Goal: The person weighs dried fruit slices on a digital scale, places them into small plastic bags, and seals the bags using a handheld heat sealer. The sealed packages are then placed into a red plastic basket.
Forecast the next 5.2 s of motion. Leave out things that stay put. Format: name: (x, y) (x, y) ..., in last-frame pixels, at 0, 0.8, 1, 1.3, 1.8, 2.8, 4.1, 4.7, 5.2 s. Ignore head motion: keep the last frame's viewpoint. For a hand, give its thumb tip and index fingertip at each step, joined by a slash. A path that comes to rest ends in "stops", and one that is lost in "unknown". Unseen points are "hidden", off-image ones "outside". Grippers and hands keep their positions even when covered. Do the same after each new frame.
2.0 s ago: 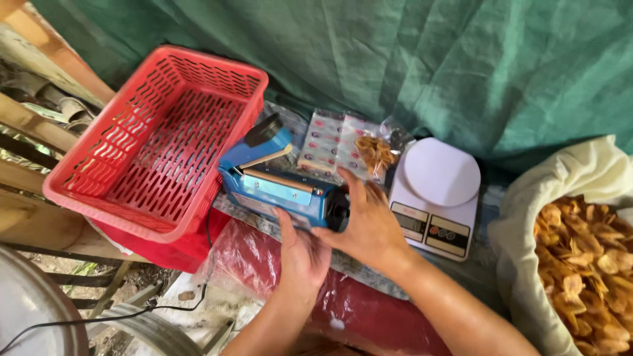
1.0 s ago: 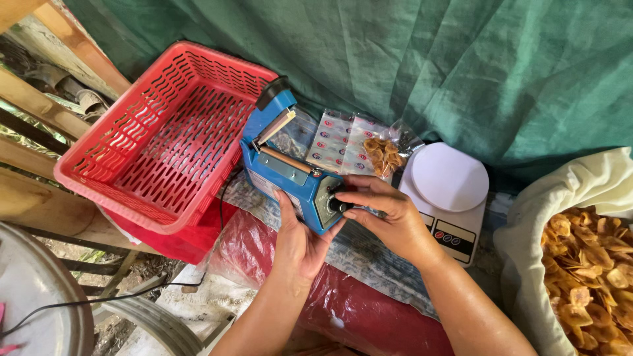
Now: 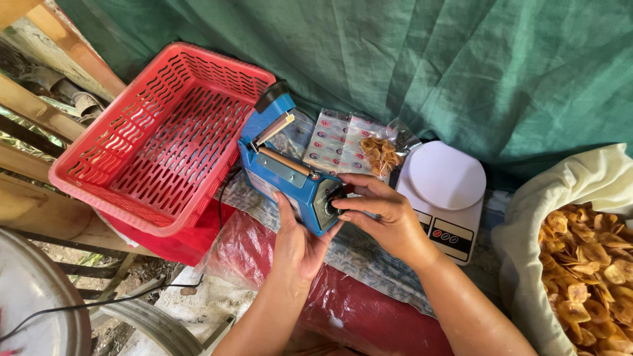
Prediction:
blue heat sealer: (291, 183) (294, 187) (290, 192) (281, 186) (272, 187) stops
red plastic basket: (168, 140) (168, 140) (168, 140) (162, 131) (154, 138) (164, 142) stops
small clear bag of fruit slices: (383, 152) (383, 152) (383, 152) (383, 152) (379, 148) hidden (290, 190) (286, 173) (286, 170)
left hand: (276, 195)/(311, 182) (318, 241)/(323, 239) (248, 231)/(233, 207) (186, 196)/(188, 163) (216, 209)/(194, 185) (278, 216)/(287, 196) (290, 211)/(262, 191) (288, 211)/(259, 190) (285, 212)/(258, 192)
right hand: (343, 220)/(334, 205) (333, 241)/(347, 172) (332, 238)/(342, 176) (324, 234)/(334, 173) (398, 142)/(399, 126) (299, 205)/(289, 191) (304, 191)/(293, 160) (313, 211)/(304, 187) (315, 211)/(308, 190)

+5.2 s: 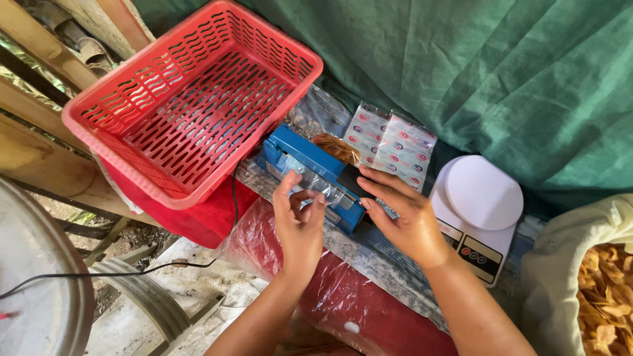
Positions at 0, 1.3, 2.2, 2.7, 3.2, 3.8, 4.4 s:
small clear bag of fruit slices: (330, 156) (332, 158) (347, 182) (444, 197) (451, 192) (448, 197) (272, 52)
left hand: (324, 199)/(301, 174) (328, 195)/(310, 171) (354, 195)/(333, 173) (449, 174)/(440, 141) (452, 191)/(454, 174) (455, 185)/(460, 178) (254, 23)/(256, 27)
right hand: (363, 204)/(360, 181) (369, 204)/(365, 183) (384, 207)/(390, 146) (452, 198)/(446, 178) (463, 192)/(453, 180) (458, 197)/(450, 184) (426, 198)/(426, 189)

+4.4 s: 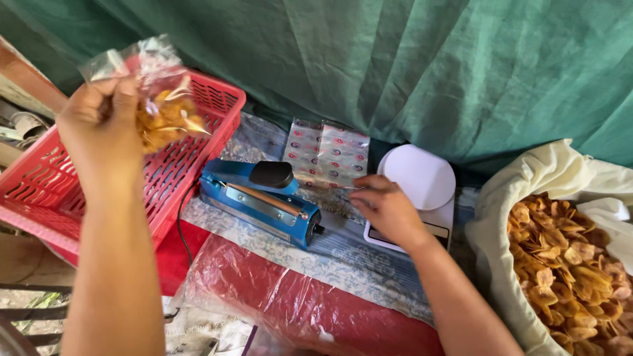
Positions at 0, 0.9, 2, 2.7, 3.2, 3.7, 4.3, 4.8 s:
small clear bag of fruit slices: (158, 104) (160, 141) stops
small clear plastic bag: hidden hidden (366, 165) (386, 182) (386, 183) (384, 179) (380, 179) (384, 174)
left hand: (129, 83)/(133, 86) (355, 198)/(362, 186) (330, 163)/(323, 145) (388, 179)/(382, 180) (387, 179)/(383, 185) (389, 177)/(379, 183) (384, 183)/(367, 186) (375, 168)/(361, 172)
right hand: (356, 202)/(354, 194) (352, 194)/(349, 181) (417, 152)/(415, 150) (389, 175)/(400, 164) (389, 181)/(395, 167) (388, 186)/(397, 165) (382, 184)/(389, 171) (404, 182)/(405, 177)

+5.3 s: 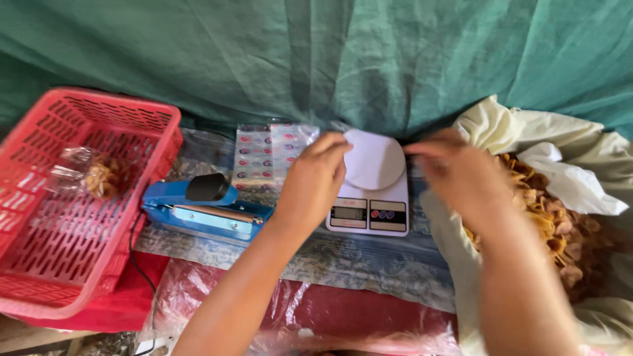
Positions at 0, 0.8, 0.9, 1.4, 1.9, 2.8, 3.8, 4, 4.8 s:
small clear plastic bag: (346, 143) (395, 132) (399, 134) (396, 145) (404, 139) (395, 151) (401, 151) (403, 146) (408, 149)
dried fruit slice: hidden (486, 148) (472, 139) (401, 134) hidden hidden hidden hidden hidden
left hand: (341, 162)/(350, 148) (389, 146)/(397, 130) (395, 147)/(403, 131) (407, 150)/(404, 130) (393, 145)/(401, 120) (396, 151)/(400, 125) (396, 158)/(401, 130) (393, 157)/(398, 130) (400, 159)/(405, 132)
right hand: (425, 166)/(416, 155) (496, 153)/(492, 148) (484, 146)/(478, 142) (407, 139)/(406, 131) (478, 139)/(474, 125) (413, 142)/(400, 130) (418, 140)/(405, 127) (446, 146)/(434, 135) (453, 135)/(441, 121)

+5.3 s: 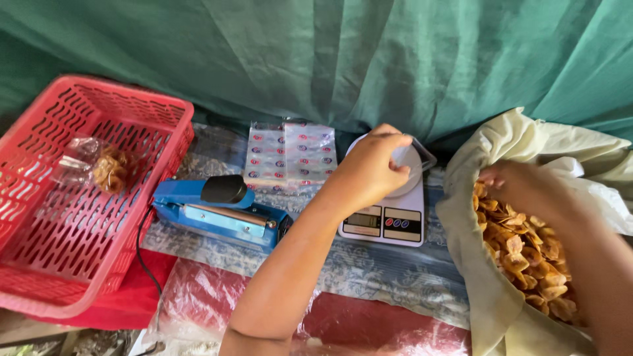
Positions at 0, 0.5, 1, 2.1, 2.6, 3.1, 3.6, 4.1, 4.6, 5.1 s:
right hand: (490, 192)/(480, 175) (499, 179)/(489, 175) (488, 158)/(483, 146) (486, 167)/(477, 158) (482, 161)/(473, 148) (491, 184)/(492, 176) (435, 154)/(426, 132) (495, 186)/(490, 178) (422, 161)/(415, 142) (487, 197)/(485, 186)

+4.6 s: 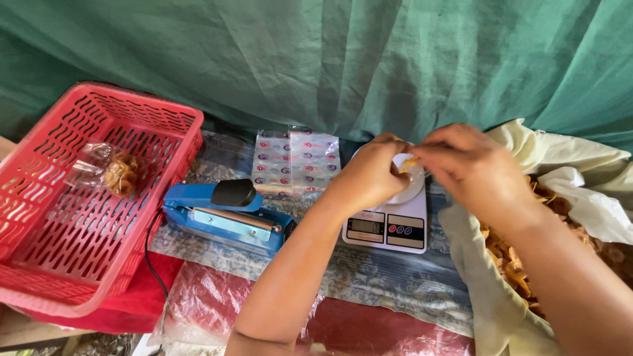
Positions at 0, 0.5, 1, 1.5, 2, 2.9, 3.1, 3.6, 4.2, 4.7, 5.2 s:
left hand: (406, 178)/(410, 152) (398, 167)/(403, 142) (397, 173)/(403, 147) (398, 171)/(403, 143) (405, 176)/(409, 151) (404, 173)/(407, 145) (403, 176)/(405, 150) (408, 183)/(415, 156) (404, 169)/(406, 143) (411, 178)/(417, 149) (386, 168)/(406, 148)
right hand: (420, 166)/(413, 147) (484, 202)/(482, 192) (469, 170)/(466, 160) (491, 191)/(482, 182) (504, 188)/(502, 179) (487, 208)/(482, 203) (483, 206)/(481, 199) (434, 170)/(413, 149) (499, 214)/(492, 210) (445, 168)/(429, 156) (431, 160)/(428, 157)

